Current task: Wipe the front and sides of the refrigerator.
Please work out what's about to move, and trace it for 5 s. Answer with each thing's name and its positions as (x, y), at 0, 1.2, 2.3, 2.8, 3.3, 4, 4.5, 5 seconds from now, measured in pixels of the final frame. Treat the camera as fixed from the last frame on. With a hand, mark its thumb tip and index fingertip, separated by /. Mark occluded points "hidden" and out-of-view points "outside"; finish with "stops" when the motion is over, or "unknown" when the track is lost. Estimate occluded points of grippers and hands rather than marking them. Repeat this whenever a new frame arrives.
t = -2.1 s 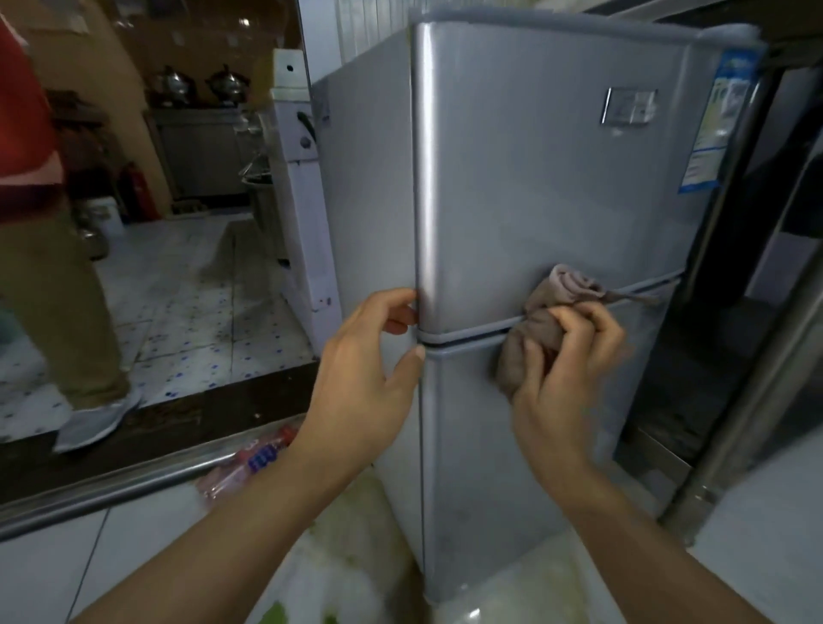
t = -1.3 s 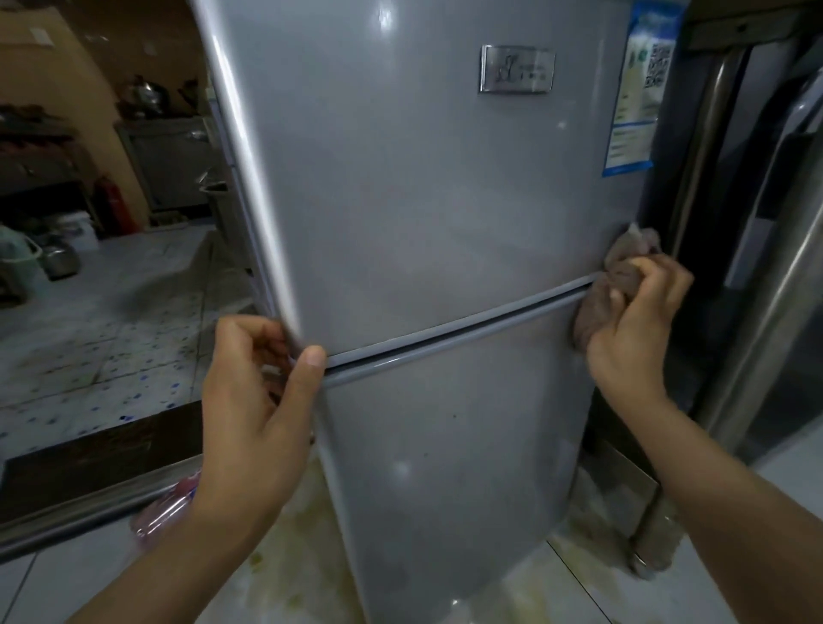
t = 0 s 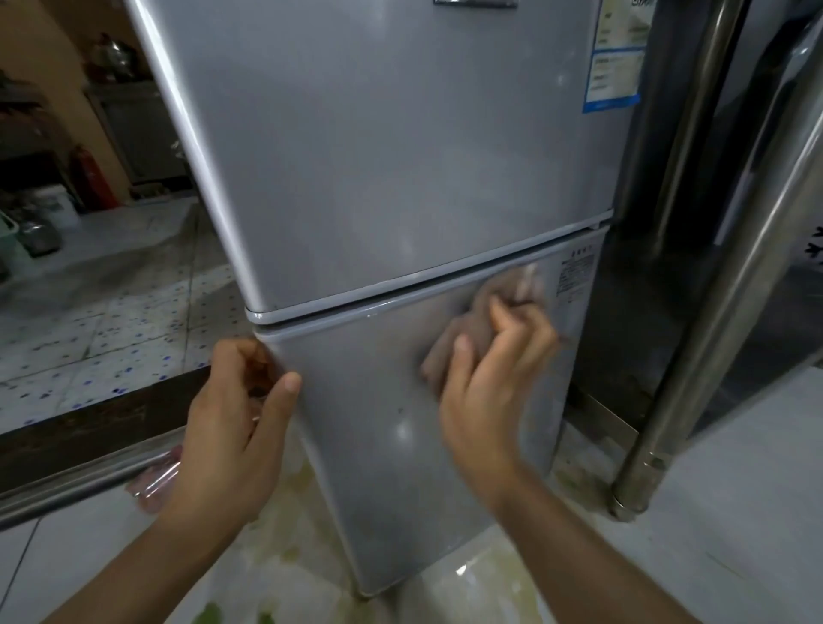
gray-brown cleaning cloth: (476, 324) (324, 410) (393, 428) (442, 369) (506, 346) (544, 371) (557, 386) (538, 394)
left hand: (295, 376)/(281, 367) (225, 448)/(262, 388) (313, 412)/(297, 408) (315, 414)/(295, 407) (314, 419)/(297, 411) (309, 416)/(294, 407) (313, 420)/(300, 407) (317, 433)/(302, 414)
right hand: (465, 333)/(488, 304) (302, 430)/(319, 407) (373, 437)/(402, 409) (431, 364)/(460, 344) (500, 341)/(528, 327) (545, 366)/(579, 348) (577, 369)/(588, 349) (530, 418)/(558, 372)

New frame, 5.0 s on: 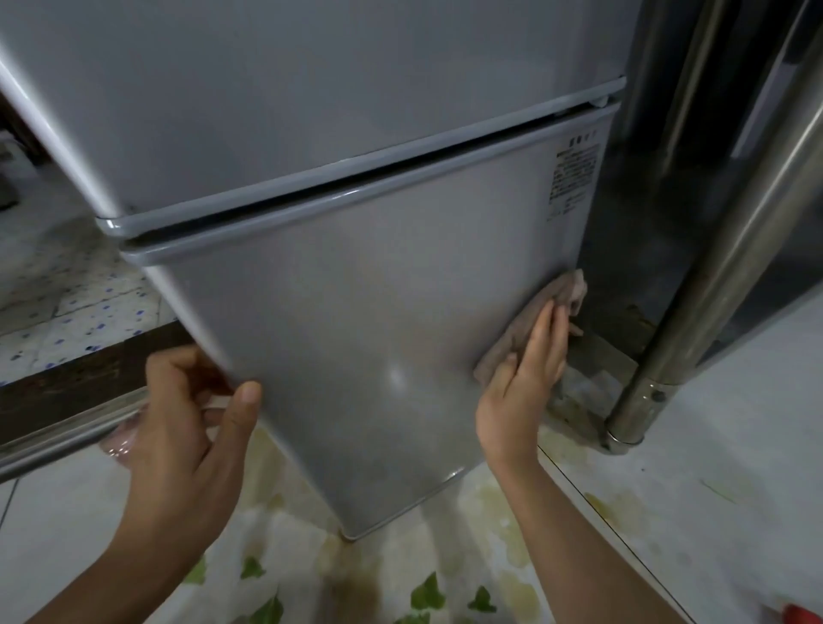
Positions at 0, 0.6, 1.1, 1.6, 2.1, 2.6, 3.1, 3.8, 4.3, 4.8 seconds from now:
gray-brown cleaning cloth: (527, 327) (481, 391) (418, 419) (369, 436) (313, 446) (293, 458) (341, 484) (441, 435) (484, 410) (519, 399)
left hand: (248, 382)/(228, 360) (270, 399)/(242, 381) (276, 416)/(253, 396) (246, 417)/(254, 407) (212, 429)/(242, 394) (201, 457)/(228, 418) (288, 471)/(290, 448) (320, 451)/(291, 419) stops
right hand: (518, 353)/(550, 301) (467, 405)/(492, 372) (410, 436)/(424, 413) (358, 449)/(377, 436) (297, 450)/(328, 447) (269, 456)/(310, 456) (324, 484)/(351, 475) (444, 442)/(455, 424) (495, 408)/(506, 390) (518, 402)/(532, 378)

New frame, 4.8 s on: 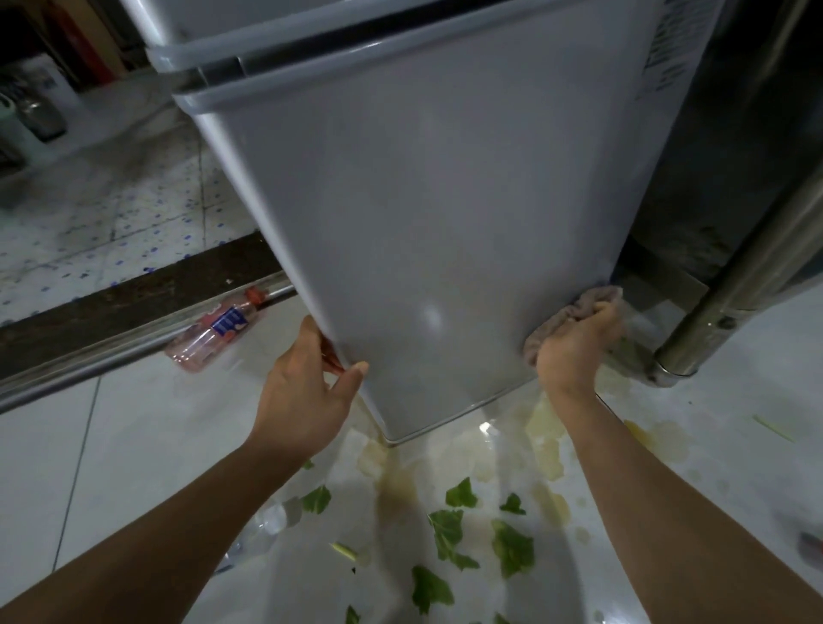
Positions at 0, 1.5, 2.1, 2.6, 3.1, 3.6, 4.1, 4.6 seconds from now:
gray-brown cleaning cloth: (567, 322) (503, 385) (498, 370) (519, 361) (515, 379) (472, 406) (393, 443) (379, 423)
left hand: (363, 355)/(339, 321) (366, 357)/(339, 332) (368, 359)/(341, 333) (367, 368)/(343, 345) (372, 377)/(347, 360) (375, 379)/(351, 356) (334, 402)/(348, 378) (313, 408)/(332, 391)
right hand: (566, 324)/(584, 301) (504, 388)/(524, 368) (490, 369)/(490, 363) (522, 364)/(519, 356) (524, 385)/(525, 367) (474, 412)/(475, 392) (394, 445)/(411, 430) (368, 421)/(400, 422)

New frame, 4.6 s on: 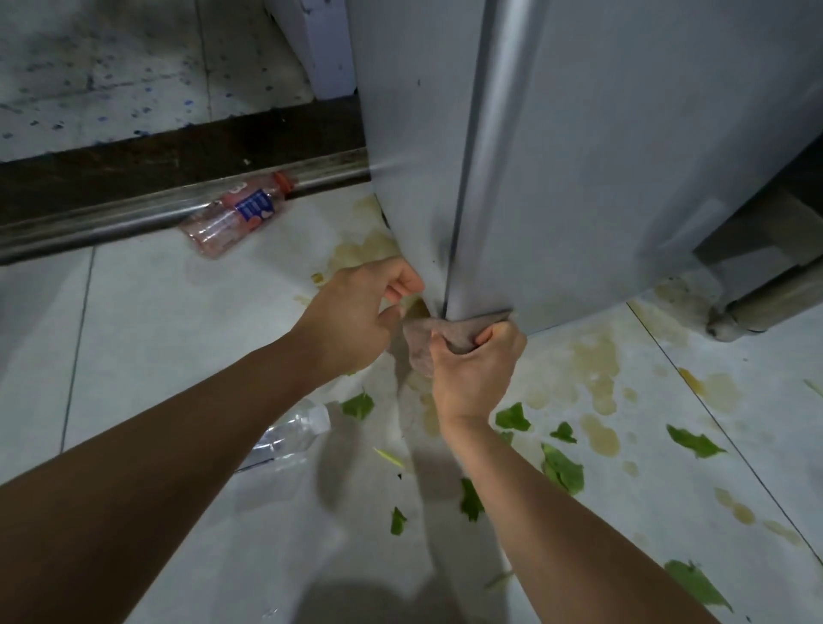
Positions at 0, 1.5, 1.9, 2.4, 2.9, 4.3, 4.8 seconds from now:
gray-brown cleaning cloth: (450, 336) (579, 329) (621, 313) (657, 291) (768, 192) hidden hidden
left hand: (398, 306)/(422, 290) (471, 290)/(456, 263) (481, 300)/(445, 271) (468, 289)/(446, 264) (491, 246)/(460, 218) unknown
right hand: (437, 332)/(477, 337) (600, 316)/(609, 316) (650, 298)/(654, 298) (687, 269)/(683, 265) (818, 166)/(822, 139) unknown

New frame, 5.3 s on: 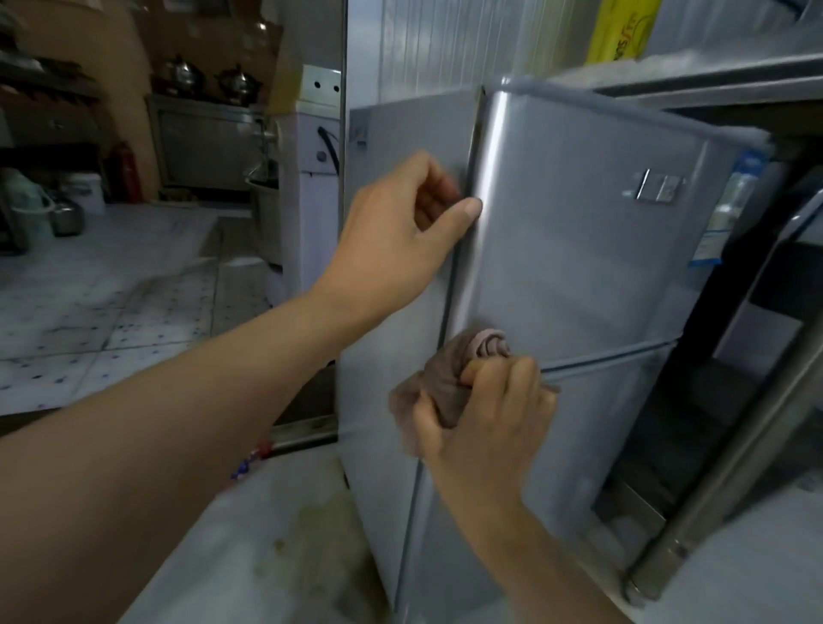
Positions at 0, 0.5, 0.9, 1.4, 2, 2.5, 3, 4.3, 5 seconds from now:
gray-brown cleaning cloth: (446, 382) (432, 482) (417, 553) (411, 610) outside outside (205, 292) (435, 133) (491, 110)
left hand: (476, 198)/(455, 199) (463, 386)/(442, 367) (445, 452)/(428, 436) (433, 479)/(422, 462) (427, 492)/(419, 481) (293, 545)/(297, 508) (12, 165)/(50, 153) (352, 109)/(385, 110) (332, 136)/(369, 121)
right hand: (430, 393)/(470, 385) (416, 488)/(449, 490) (408, 555)/(434, 561) (397, 616)/(427, 598) outside outside (215, 266)/(242, 266) (416, 157)/(453, 114) (483, 105)/(529, 92)

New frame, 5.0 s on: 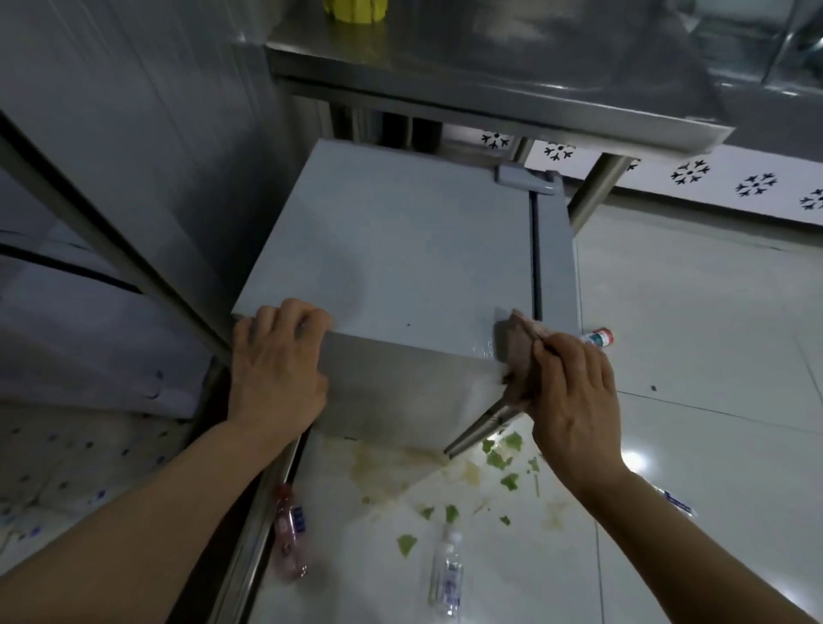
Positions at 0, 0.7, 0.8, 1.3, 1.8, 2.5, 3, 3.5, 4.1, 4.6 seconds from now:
gray-brown cleaning cloth: (522, 358) (491, 358) (487, 358) (452, 359) (388, 340) (292, 349) (293, 360) (283, 360) (358, 381) (425, 397)
left hand: (302, 381)/(317, 337) (313, 338)/(323, 315) (314, 334)/(323, 313) (315, 336)/(322, 315) (242, 330)/(256, 297) (219, 353)/(202, 326) (227, 376)/(217, 354) (248, 377)/(230, 350) (308, 373)/(258, 347) (321, 370)/(258, 346)
right hand: (536, 375)/(544, 345) (484, 360)/(495, 350) (483, 360)/(490, 352) (443, 371)/(456, 353) (382, 357)/(392, 340) (316, 376)/(287, 356) (311, 388)/(291, 368) (308, 387)/(285, 364) (379, 406)/(349, 390) (431, 414)/(419, 396)

